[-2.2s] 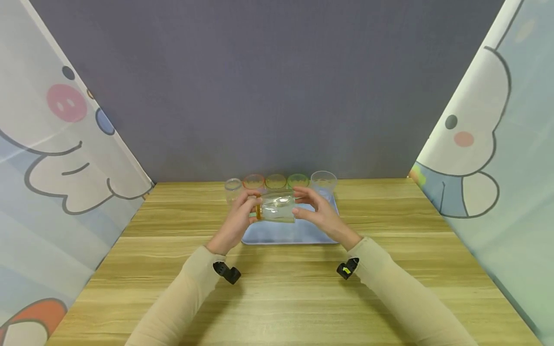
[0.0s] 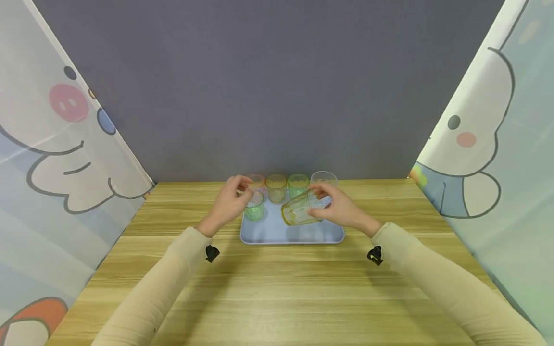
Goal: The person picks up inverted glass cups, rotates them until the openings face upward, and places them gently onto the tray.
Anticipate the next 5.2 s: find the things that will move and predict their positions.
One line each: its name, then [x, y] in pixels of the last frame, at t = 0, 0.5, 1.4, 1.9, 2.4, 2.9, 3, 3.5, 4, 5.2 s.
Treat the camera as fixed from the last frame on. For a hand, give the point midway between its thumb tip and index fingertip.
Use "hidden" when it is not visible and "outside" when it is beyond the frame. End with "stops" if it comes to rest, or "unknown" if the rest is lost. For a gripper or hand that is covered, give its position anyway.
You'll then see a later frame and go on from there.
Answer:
yellow glass cup: [302, 209] [310, 209] [317, 209] [319, 210] [322, 209] [324, 208] stops
left hand: [250, 188] [245, 183] [236, 179] [234, 180] [229, 183] [232, 184] [232, 184] [234, 184] [236, 184] [233, 188]
right hand: [308, 201] [312, 202] [315, 202] [316, 201] [318, 201] stops

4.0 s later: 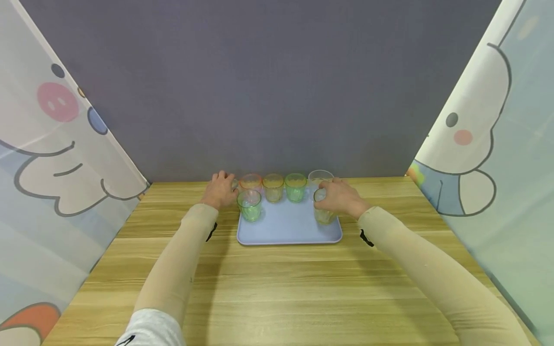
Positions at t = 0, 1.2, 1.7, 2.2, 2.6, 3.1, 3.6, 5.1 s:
clear glass cup: [234, 189] [232, 193] [229, 197] [225, 198] [225, 197] [227, 196] [227, 193] [243, 187]
left hand: [233, 183] [230, 188] [227, 190] [222, 189] [222, 190] [223, 189] [222, 185] [233, 178]
right hand: [318, 197] [318, 197] [319, 197] [320, 197] [319, 197] [318, 199] [317, 199] [306, 193]

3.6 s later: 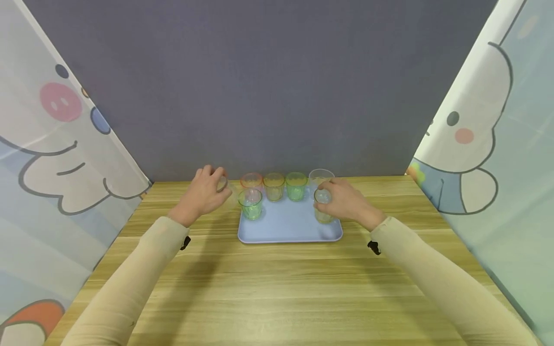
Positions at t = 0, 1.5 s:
clear glass cup: [228, 191] [244, 186]
left hand: [222, 184] [233, 177]
right hand: [317, 197] [306, 192]

